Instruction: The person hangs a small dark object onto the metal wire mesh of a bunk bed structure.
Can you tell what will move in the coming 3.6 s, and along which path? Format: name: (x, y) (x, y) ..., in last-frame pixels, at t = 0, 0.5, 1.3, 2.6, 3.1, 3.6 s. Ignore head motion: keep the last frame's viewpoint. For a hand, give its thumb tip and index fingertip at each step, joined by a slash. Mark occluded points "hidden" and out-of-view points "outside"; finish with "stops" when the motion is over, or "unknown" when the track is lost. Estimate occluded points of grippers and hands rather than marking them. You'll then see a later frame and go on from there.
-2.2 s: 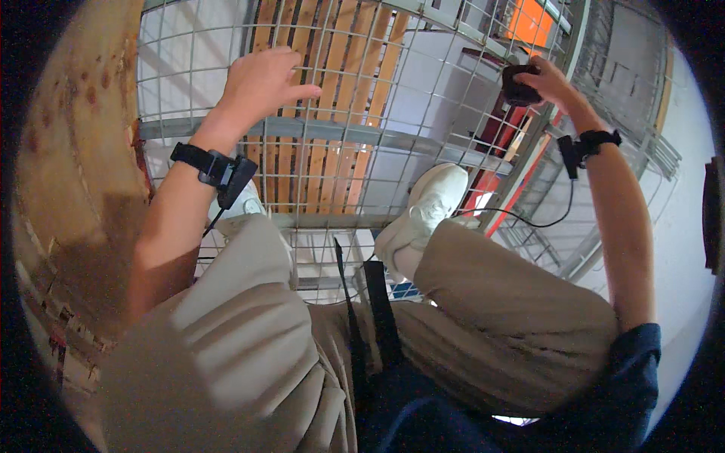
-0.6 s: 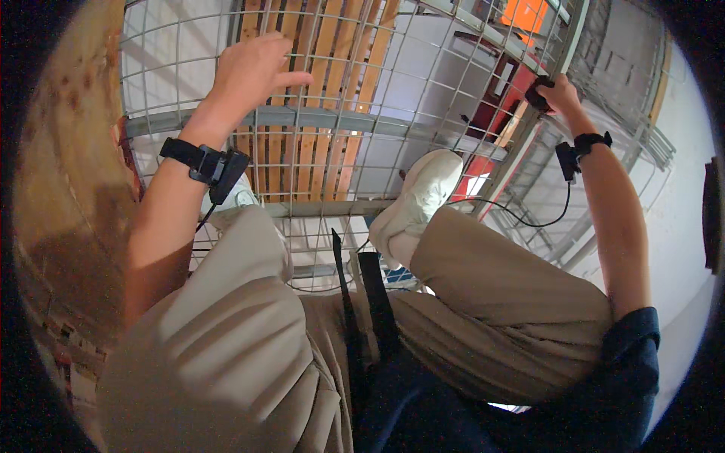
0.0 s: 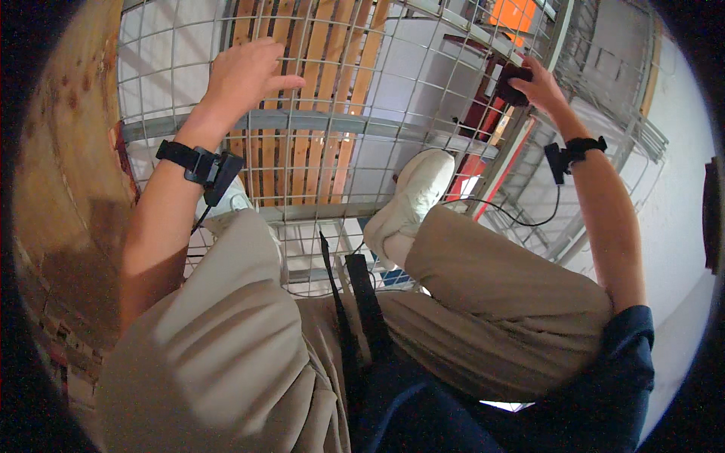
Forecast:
small dark folded cloth: (513, 85) (495, 72) (498, 69) (546, 47) (546, 68) (536, 70)
left hand: (301, 81)/(265, 67) (302, 80)/(266, 67) (295, 80)/(265, 65) (298, 82)/(267, 66) (300, 83)/(264, 68) (295, 85)/(280, 59)
right hand: (513, 81)/(517, 63) (491, 68)/(501, 50) (504, 77)/(489, 56) (543, 42)/(553, 26) (545, 64)/(558, 53) (531, 63)/(541, 47)

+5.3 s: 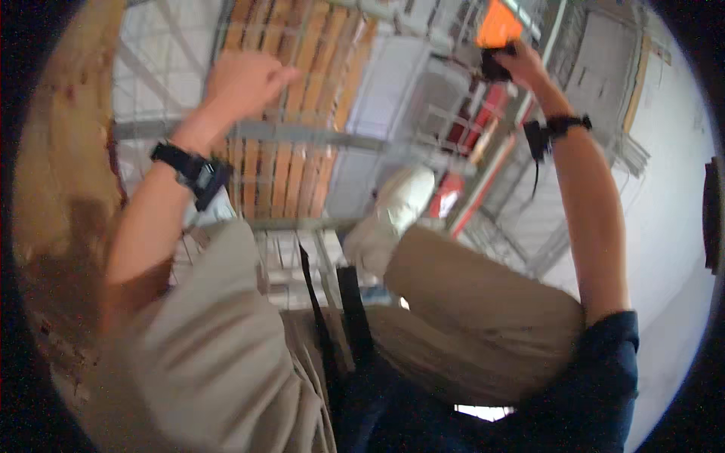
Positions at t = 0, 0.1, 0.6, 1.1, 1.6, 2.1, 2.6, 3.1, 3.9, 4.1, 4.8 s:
small dark folded cloth: (496, 63) (494, 62) (493, 60) (472, 43) (478, 47) (481, 55) (450, 29) (431, 7) (391, 4) outside outside
left hand: (295, 77)/(267, 88) (296, 67)/(269, 76) (293, 72)/(270, 77) (292, 72)/(265, 78) (292, 73)/(269, 78) (288, 70)/(265, 80) (294, 72)/(271, 81) (294, 72)/(270, 76) (289, 72)/(268, 77) (288, 80)/(268, 78) (307, 87)/(286, 82)
right hand: (495, 64)/(505, 52) (501, 55)/(511, 54) (483, 50)/(496, 40) (462, 43)/(472, 24) (473, 35)/(480, 33) (481, 54)/(480, 35) (451, 37)/(448, 13) (427, 14)/outside outside (378, 11)/outside outside

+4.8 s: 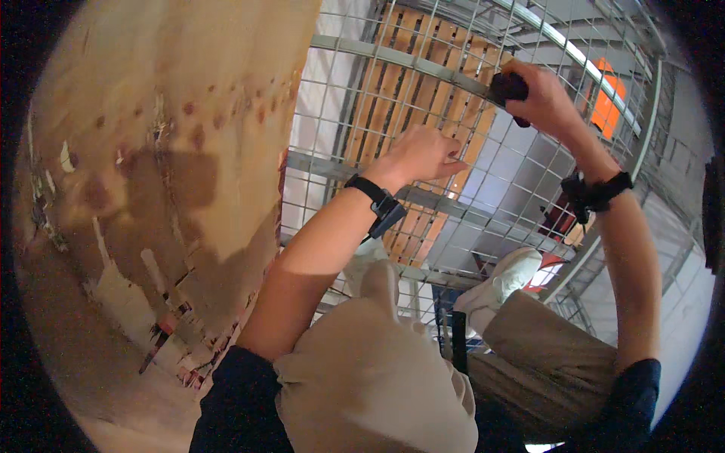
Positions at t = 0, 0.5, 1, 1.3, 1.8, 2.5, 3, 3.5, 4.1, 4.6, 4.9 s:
small dark folded cloth: (510, 91) (474, 78) (449, 51) (418, 83) (381, 58) (323, 60) (424, 44) (358, 46) (403, 50) (410, 46) (438, 69)
left hand: (462, 168)/(443, 157) (468, 171)/(445, 159) (470, 175)/(444, 162) (468, 175)/(449, 160) (463, 182)/(451, 166) (468, 167)/(478, 138) (468, 178)/(454, 162) (466, 178)/(449, 163) (467, 176)/(449, 161) (468, 174)/(443, 161) (465, 173)/(442, 158)
right hand: (510, 101)/(505, 71) (478, 96)/(472, 69) (447, 65)/(440, 34) (422, 93)/(411, 64) (390, 68)/(372, 45) (331, 67)/(322, 52) (422, 39)/(428, 22) (362, 44)/(347, 34) (409, 48)/(408, 46) (415, 57)/(407, 52) (441, 69)/(425, 63)

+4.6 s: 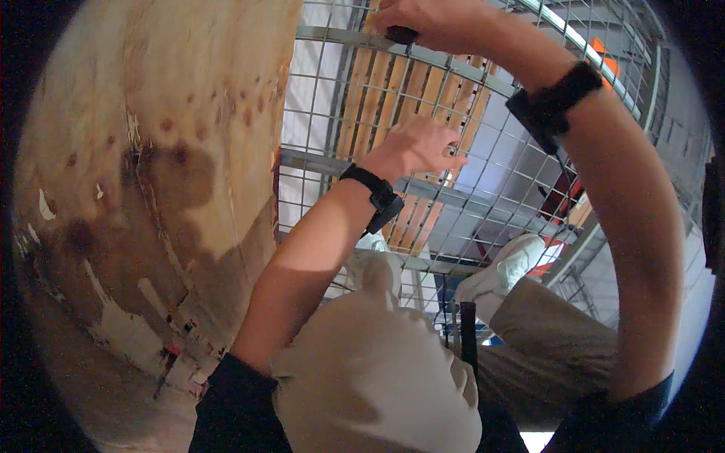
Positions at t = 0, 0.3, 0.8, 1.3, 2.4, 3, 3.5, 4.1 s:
small dark folded cloth: (402, 34) (433, 56) (454, 65) (493, 85) (548, 108) (546, 106) (603, 132) (621, 196)
left hand: (466, 163)/(440, 150) (463, 162)/(439, 147) (463, 164)/(447, 145) (464, 142)/(444, 146) (464, 145)/(443, 144) (461, 144)/(446, 144) (464, 148)/(446, 143) (423, 164)/(424, 142)
right hand: (408, 45)/(399, 40) (436, 57)/(419, 51) (456, 64)/(447, 60) (496, 86)/(483, 79) (549, 119)/(542, 94) (551, 116)/(541, 91) (606, 136)/(607, 113) (622, 198)/(628, 182)

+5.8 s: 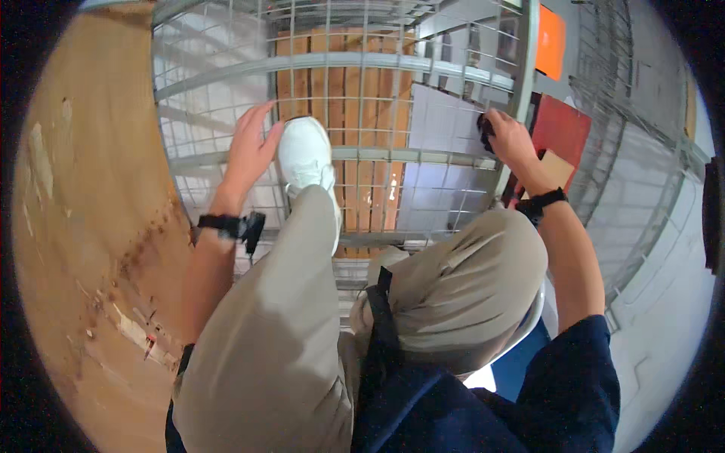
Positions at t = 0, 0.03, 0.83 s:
left hand: (280, 124)/(275, 104) (283, 120)/(278, 100) (292, 113)/(303, 115)
right hand: (497, 134)/(493, 118) (496, 133)/(493, 117) (487, 123)/(501, 110)

